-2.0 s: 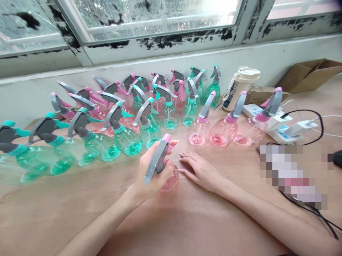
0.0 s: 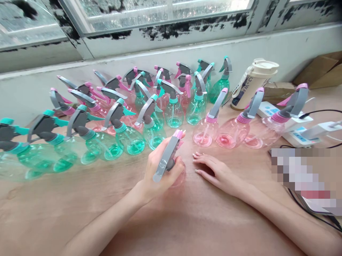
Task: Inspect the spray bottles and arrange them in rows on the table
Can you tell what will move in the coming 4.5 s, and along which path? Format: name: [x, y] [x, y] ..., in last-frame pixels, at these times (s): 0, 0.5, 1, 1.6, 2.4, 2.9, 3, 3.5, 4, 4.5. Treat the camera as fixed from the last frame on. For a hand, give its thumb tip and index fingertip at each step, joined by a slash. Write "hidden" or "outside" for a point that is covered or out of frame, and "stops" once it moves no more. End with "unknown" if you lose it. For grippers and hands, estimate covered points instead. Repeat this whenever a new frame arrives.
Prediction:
left hand: [180, 158]/[183, 139] [181, 157]/[182, 150] [176, 159]/[180, 140] [177, 160]/[182, 143] [177, 156]/[180, 141] [176, 157]/[180, 142] [176, 157]/[179, 141] [175, 160]/[181, 150] [176, 158]/[179, 137] [176, 158]/[180, 138]

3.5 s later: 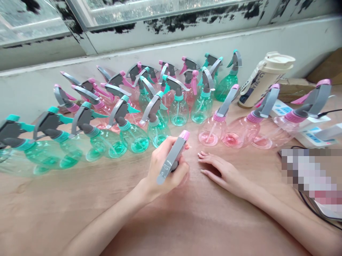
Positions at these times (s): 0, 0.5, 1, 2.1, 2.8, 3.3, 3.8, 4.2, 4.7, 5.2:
pink spray bottle with grey trigger head: [176, 168] [176, 167] [176, 167] [180, 166] [185, 158] [183, 132] [183, 127] stops
pink spray bottle with grey trigger head: [215, 124] [215, 124] [215, 124] [215, 124] [215, 124] [215, 124] [215, 124] [215, 124] [212, 150] [176, 192]
left hand: [182, 159]/[188, 150] [182, 158]/[187, 136] [182, 157]/[187, 137] [191, 156]/[182, 130] [179, 178]/[168, 149] [160, 180]/[160, 170] [160, 178]/[160, 168] [161, 176]/[158, 166] [164, 179]/[163, 171] [191, 179]/[188, 158]
right hand: [205, 173]/[199, 163] [205, 172]/[199, 163] [205, 172]/[198, 163] [203, 180]/[200, 156] [182, 170]/[188, 147] [177, 139]/[190, 118] [194, 145]/[208, 126] [211, 127]/[225, 114] [205, 154]/[218, 142] [171, 213]/[175, 177]

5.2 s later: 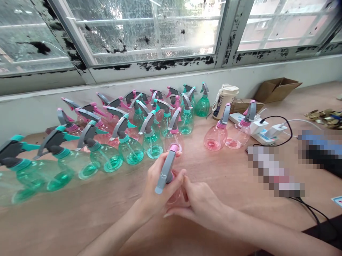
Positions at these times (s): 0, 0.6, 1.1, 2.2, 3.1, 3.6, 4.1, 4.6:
pink spray bottle with grey trigger head: [173, 182] [164, 177] [161, 168] stops
left hand: [183, 171]/[179, 155] [174, 168]/[176, 159] [168, 161]/[170, 151] [167, 161]/[168, 152] [166, 160]/[165, 144] [167, 159]/[166, 148] [167, 161]/[167, 152] [165, 160]/[165, 147]
right hand: [170, 208]/[171, 178] [192, 170]/[187, 164] [191, 170]/[186, 162] [193, 172]/[187, 164] stops

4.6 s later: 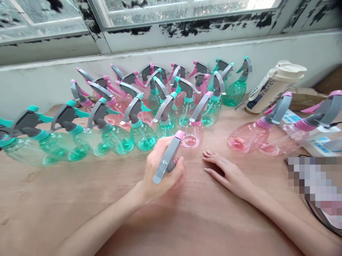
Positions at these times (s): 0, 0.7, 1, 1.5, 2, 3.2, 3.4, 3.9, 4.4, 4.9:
pink spray bottle with grey trigger head: [173, 168] [173, 167] [173, 167] [172, 168] [173, 168] [173, 175] [175, 173] [175, 174] [190, 170] [227, 137]
left hand: [180, 157]/[182, 141] [180, 158]/[182, 145] [181, 158]/[184, 144] [183, 157]/[182, 150] [181, 157]/[181, 138] [182, 163]/[184, 157] [182, 162]/[183, 144] [192, 165]/[182, 141] [198, 184]/[191, 146] [193, 179]/[195, 168]
right hand: [208, 171]/[202, 161] [208, 171]/[203, 161] [208, 171]/[202, 161] [208, 171]/[202, 161] [208, 171]/[202, 160] [208, 171]/[202, 161] [207, 171]/[202, 160] [193, 192]/[192, 166] [188, 190]/[193, 166] [219, 147]/[232, 135]

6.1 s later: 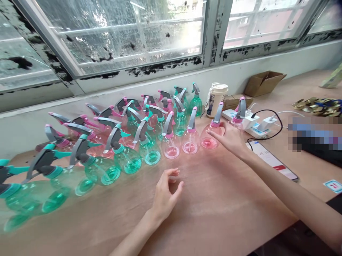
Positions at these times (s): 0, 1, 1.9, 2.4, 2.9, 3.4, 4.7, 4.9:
pink spray bottle with grey trigger head: [213, 130] [169, 196] [157, 185] [156, 182] stops
left hand: [180, 182]/[178, 173] [174, 178]/[174, 166] [162, 168]/[164, 167] [162, 168]/[163, 158] stops
right hand: [208, 131]/[215, 127] [167, 224]/[168, 189] [195, 173]/[190, 169] [196, 172]/[192, 168] [194, 179]/[188, 168] [194, 180]/[188, 168] [197, 187]/[188, 169] [197, 187]/[188, 169]

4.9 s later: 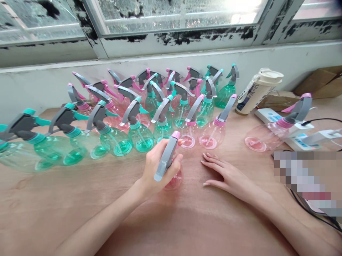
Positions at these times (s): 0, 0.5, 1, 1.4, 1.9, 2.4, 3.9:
left hand: [178, 155]/[181, 147] [179, 154]/[180, 154] [179, 156]/[180, 148] [178, 157]/[181, 148] [177, 156]/[180, 149] [179, 155]/[181, 149] [179, 154]/[177, 157]

